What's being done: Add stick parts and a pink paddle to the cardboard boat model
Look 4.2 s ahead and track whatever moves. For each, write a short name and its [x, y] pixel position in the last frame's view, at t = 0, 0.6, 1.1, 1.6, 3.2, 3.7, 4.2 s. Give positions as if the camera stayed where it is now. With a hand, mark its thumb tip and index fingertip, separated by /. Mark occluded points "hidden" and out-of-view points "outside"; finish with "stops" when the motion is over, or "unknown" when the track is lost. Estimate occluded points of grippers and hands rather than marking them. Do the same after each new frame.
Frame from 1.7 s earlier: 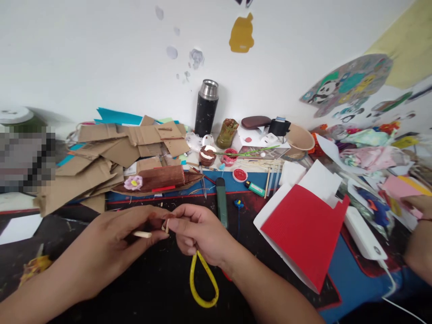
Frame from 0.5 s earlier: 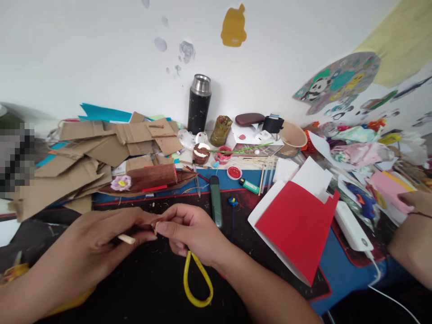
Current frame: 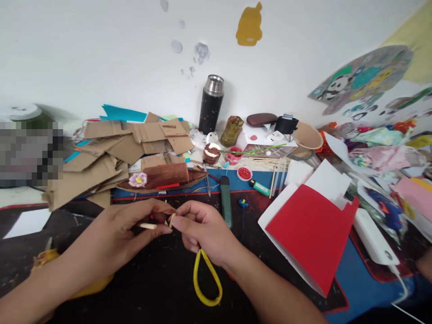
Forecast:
long wooden stick: [148, 226] [149, 227] [143, 231] [146, 234] hidden [95, 207] [137, 146]
short wooden stick piece: [171, 220] [171, 220] [171, 220] [165, 225] [165, 229] [161, 234] [165, 227]
left hand: [172, 225]/[173, 218] [165, 223]/[174, 219] [160, 225]/[171, 219] [158, 227]/[174, 225] unknown
right hand: [164, 219]/[176, 222] [165, 220]/[176, 222] [162, 223]/[174, 225] [159, 226]/[173, 226] [155, 235]/[168, 231] [151, 238]/[163, 236] [159, 226]/[167, 227]

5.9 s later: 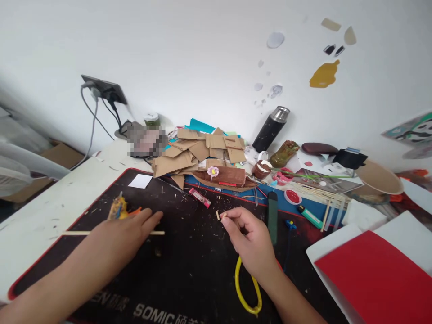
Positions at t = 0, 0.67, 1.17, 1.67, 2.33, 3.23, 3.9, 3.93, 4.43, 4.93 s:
long wooden stick: [154, 233] [202, 187] [236, 155] [235, 156] hidden [233, 154] [235, 156] stops
short wooden stick piece: [222, 216] [223, 209] [229, 198] [226, 193] [227, 183] [224, 188] [219, 204] [219, 204] [216, 206] [215, 206]
right hand: [223, 217]/[221, 223] [222, 211]/[221, 215] [225, 199]/[227, 204] [223, 195]/[225, 199] [225, 184]/[224, 186] [222, 189]/[223, 191] [220, 205]/[222, 207] [221, 205]/[222, 207] [219, 208]/[221, 209] [217, 207]/[218, 207]

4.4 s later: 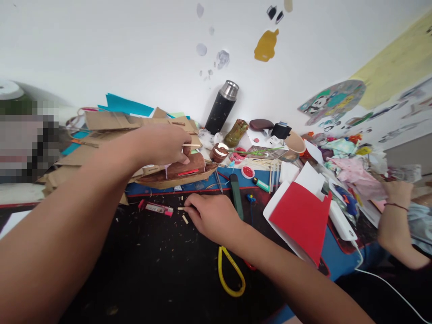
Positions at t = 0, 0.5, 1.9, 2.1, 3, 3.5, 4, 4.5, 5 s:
short wooden stick piece: [181, 209] [180, 208] [181, 210] [181, 210] [189, 180] [190, 175] [189, 171] stops
right hand: [186, 209]/[188, 208] [183, 209]/[184, 207] [186, 210]/[187, 208] [187, 210]/[187, 209] [189, 182]/[192, 186] [190, 177]/[193, 182] [189, 172]/[192, 177] stops

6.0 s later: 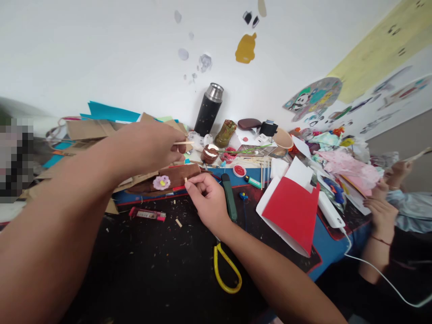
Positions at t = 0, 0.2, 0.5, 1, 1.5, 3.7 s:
long wooden stick: [188, 154] [190, 156] [195, 166] [198, 171] [194, 153] [180, 149]
short wooden stick piece: [186, 180] [187, 180] [189, 182] [187, 188] [186, 191] [185, 183]
right hand: [185, 182]/[188, 186] [185, 182]/[190, 186] [187, 183]/[191, 188] [186, 188]/[190, 192] [184, 191]/[188, 195] [182, 183]/[187, 188]

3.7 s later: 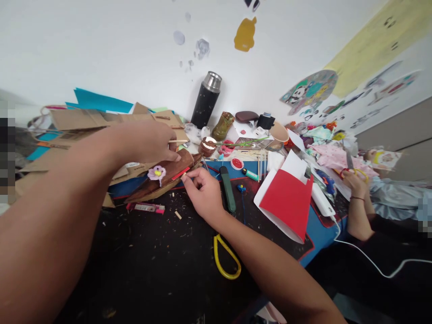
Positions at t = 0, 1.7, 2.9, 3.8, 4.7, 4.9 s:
short wooden stick piece: [184, 176] [184, 173] [183, 176] [183, 176] [185, 199] [186, 213]
right hand: [181, 176]/[185, 181] [181, 174]/[185, 179] [181, 176]/[185, 181] [181, 177]/[185, 181] [184, 203]/[188, 204] [189, 215]/[189, 215]

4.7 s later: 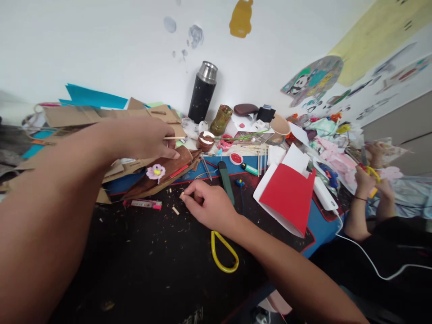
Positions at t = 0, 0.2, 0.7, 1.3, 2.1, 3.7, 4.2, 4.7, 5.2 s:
brown cardboard boat model with flower: [169, 169] [169, 168] [169, 169] [169, 169] [169, 170] [183, 169] stops
long wooden stick: [174, 138] [174, 139] [175, 139] [175, 139] [173, 142] [180, 129] [186, 181] [184, 192] [176, 196]
short wooden stick piece: [182, 194] [184, 208] [178, 211] [173, 210] [166, 213] [199, 172] [202, 175] [200, 180] [195, 185]
left hand: [173, 153]/[161, 148] [173, 153]/[162, 148] [174, 154]/[162, 148] [176, 155]/[164, 148] [175, 153]/[165, 151] [200, 135]/[183, 139] [198, 179]/[191, 176] [191, 187]/[191, 181] [178, 186]/[193, 170]
right hand: [181, 198]/[185, 200] [186, 210]/[187, 211] [178, 210]/[180, 208] [173, 213]/[177, 209] [165, 215]/[173, 209] [196, 174]/[199, 178] [205, 176]/[202, 182] [201, 181]/[200, 185] [194, 192]/[193, 189]

